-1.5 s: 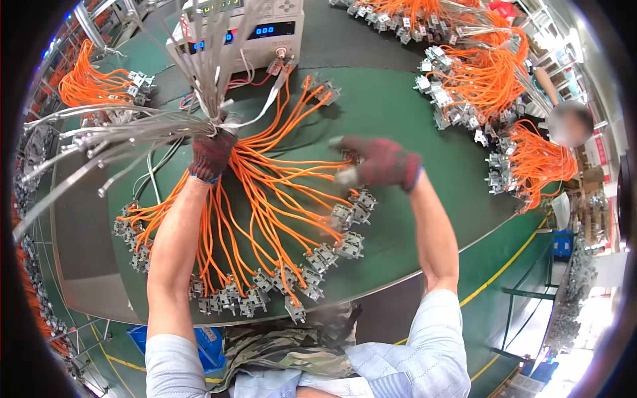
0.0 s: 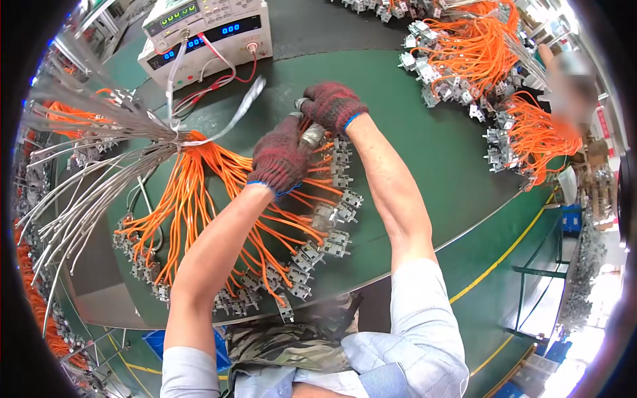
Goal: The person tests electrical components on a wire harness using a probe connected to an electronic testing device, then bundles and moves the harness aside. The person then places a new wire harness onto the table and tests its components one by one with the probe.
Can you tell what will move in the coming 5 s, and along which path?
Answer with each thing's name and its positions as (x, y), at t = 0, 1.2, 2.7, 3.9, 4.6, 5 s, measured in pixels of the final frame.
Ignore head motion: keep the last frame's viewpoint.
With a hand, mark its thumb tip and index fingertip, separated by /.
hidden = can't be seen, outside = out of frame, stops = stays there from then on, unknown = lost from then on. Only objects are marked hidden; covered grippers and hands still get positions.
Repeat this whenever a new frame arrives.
orange wire harness bundle with metal components and grey leads: (211, 179) (218, 206) (207, 198) stops
black test probe with grey cable: (167, 126) (167, 126) (167, 126) (167, 126) (128, 143) (123, 222)
left hand: (315, 130)/(299, 122) (296, 279)/(292, 255) (260, 264)/(253, 268) (144, 241)/(124, 221) (106, 146)/(105, 144) (70, 237)/(63, 222)
right hand: (303, 106)/(309, 98) (321, 275)/(322, 250) (332, 276)/(327, 259) (315, 289)/(318, 263) (313, 295)/(315, 259) (216, 325)/(184, 286)

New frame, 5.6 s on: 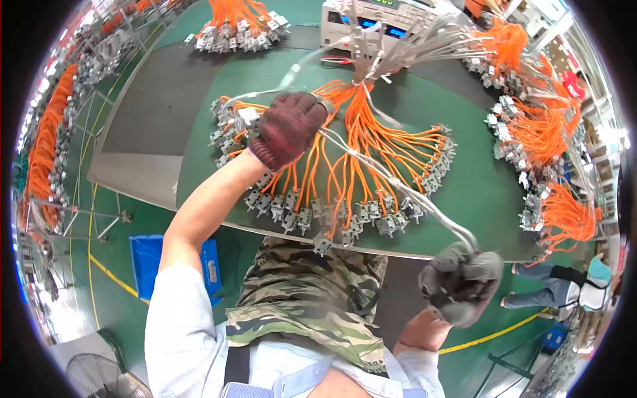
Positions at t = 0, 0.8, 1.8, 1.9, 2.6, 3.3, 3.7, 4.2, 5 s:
orange wire harness bundle with metal components and grey leads: (346, 124) (346, 124) (346, 124) (341, 120) (333, 120) stops
black test probe with grey cable: (458, 282) (372, 203) (536, 216) (551, 230) (506, 180) (479, 157) (471, 160) (463, 158) (467, 172)
left hand: (317, 125)/(326, 108) (240, 89)/(230, 91) (237, 78)/(226, 63) (240, 69)/(233, 58) (406, 237)/(424, 231) (442, 159)/(439, 149) (446, 164)/(446, 157) unknown
right hand: (438, 317)/(468, 267) (373, 199)/(377, 172) (543, 226)/(559, 189) (559, 237)/(575, 202) (561, 81)/(559, 74) (483, 157)/(487, 149) (478, 155)/(480, 152) (468, 153)/(470, 150) (475, 166)/(477, 161)

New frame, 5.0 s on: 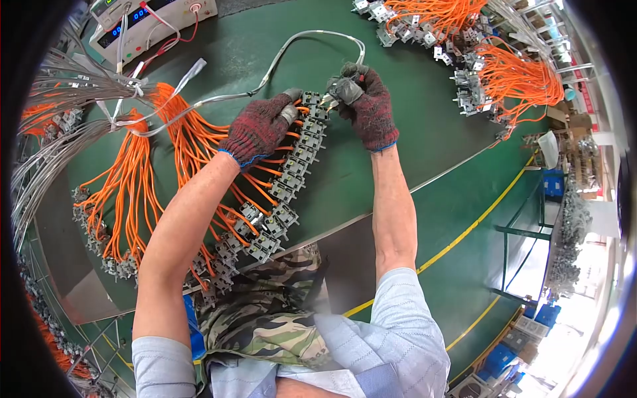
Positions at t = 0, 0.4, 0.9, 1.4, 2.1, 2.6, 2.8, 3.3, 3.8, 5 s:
black test probe with grey cable: (341, 92) (343, 99) (339, 110) (334, 119) (329, 134) (320, 145) (321, 148) (322, 162) (311, 178) (320, 206)
left hand: (291, 109)/(296, 94) (291, 110)/(296, 94) (292, 110)/(299, 94) (292, 110)/(297, 93) (292, 110)/(294, 95) (293, 109)/(295, 93) (293, 109)/(294, 93) (293, 110)/(294, 94) (294, 110)/(297, 93) (238, 301)/(221, 270)
right hand: (341, 83)/(345, 72) (343, 90)/(349, 79) (335, 107)/(343, 93) (327, 118)/(336, 105) (321, 134)/(328, 121) (313, 147)/(321, 133) (314, 146)/(324, 133) (316, 161)/(326, 149) (303, 176)/(315, 165) (312, 198)/(324, 184)

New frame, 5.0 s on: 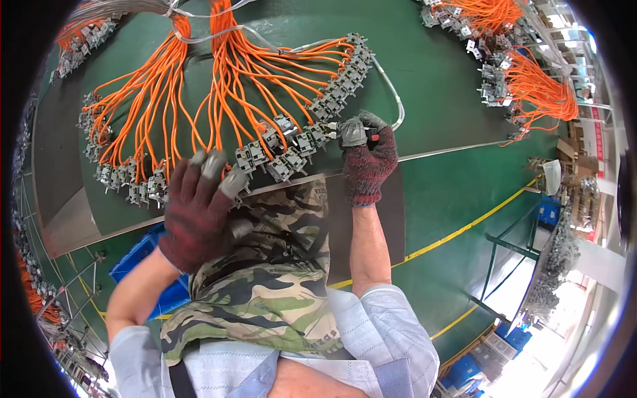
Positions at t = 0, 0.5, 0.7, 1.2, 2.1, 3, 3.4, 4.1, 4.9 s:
black test probe with grey cable: (355, 133) (364, 99) (361, 106) (350, 106) (329, 67) (338, 103) (331, 109) (310, 107) (375, 64)
left hand: (245, 222)/(241, 173) (245, 164)/(245, 131) (252, 173)/(250, 134) (253, 170)/(251, 130) (251, 179)/(247, 134) (265, 109)/(275, 89) (254, 109)/(256, 97) stops
right hand: (350, 122)/(362, 115) (360, 91)/(370, 87) (356, 94)/(368, 87) (347, 96)/(360, 91) (318, 63)/(325, 59) (327, 104)/(331, 93) (322, 108)/(331, 92) (302, 115)/(306, 95) (371, 55)/(368, 48)

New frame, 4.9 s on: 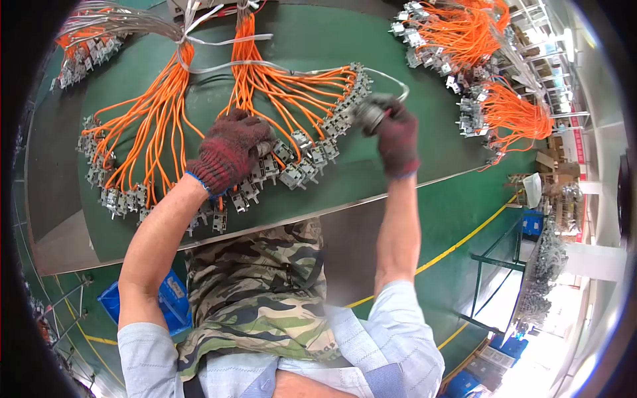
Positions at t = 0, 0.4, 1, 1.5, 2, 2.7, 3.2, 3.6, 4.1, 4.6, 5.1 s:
black test probe with grey cable: (370, 113) (435, 5) (333, 166) (324, 156) (324, 160) (296, 162) (286, 173) (283, 173) (278, 189) (259, 171) (250, 169)
left hand: (263, 147)/(266, 137) (256, 148)/(266, 133) (265, 146)/(265, 135) (267, 145)/(268, 135) (268, 145)/(268, 136) (268, 144)/(270, 133) (266, 147)/(269, 135) (268, 148)/(271, 134) (229, 238)/(211, 197) (241, 218)/(218, 186) (238, 215)/(217, 188)
right hand: (368, 105)/(364, 98) outside (328, 163)/(334, 150) (318, 156)/(320, 145) (318, 160)/(322, 146) (287, 160)/(300, 144) (272, 179)/(286, 157) (271, 178)/(284, 160) (270, 194)/(276, 176) (251, 176)/(254, 159) (245, 172)/(244, 157)

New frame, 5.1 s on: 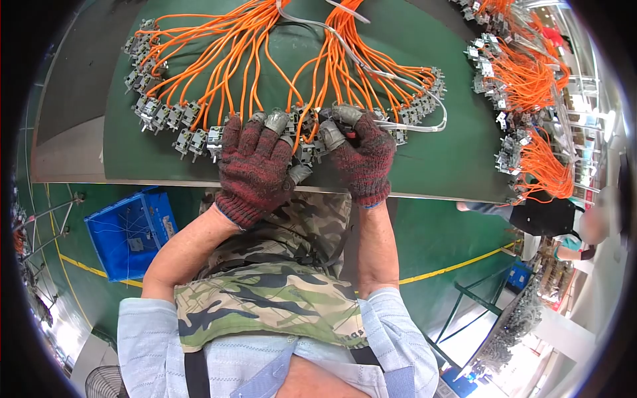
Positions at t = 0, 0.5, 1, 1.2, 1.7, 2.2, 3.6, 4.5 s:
black test probe with grey cable: (335, 125) (342, 167) (336, 169) (327, 175) (326, 169) (323, 133) (337, 143) (301, 125)
left hand: (299, 169)/(290, 133) (275, 169)/(283, 140) (291, 178)/(282, 147) (293, 175)/(282, 146) (290, 174)/(280, 141) (284, 175)/(282, 143) (241, 164)/(232, 123) (160, 26)/(156, 11)
right hand: (328, 127)/(334, 112) (343, 172)/(354, 157) (333, 180)/(345, 165) (327, 181)/(338, 167) (325, 176)/(338, 159) (312, 135)/(326, 120) (328, 139)/(340, 127) (291, 128)/(297, 113)

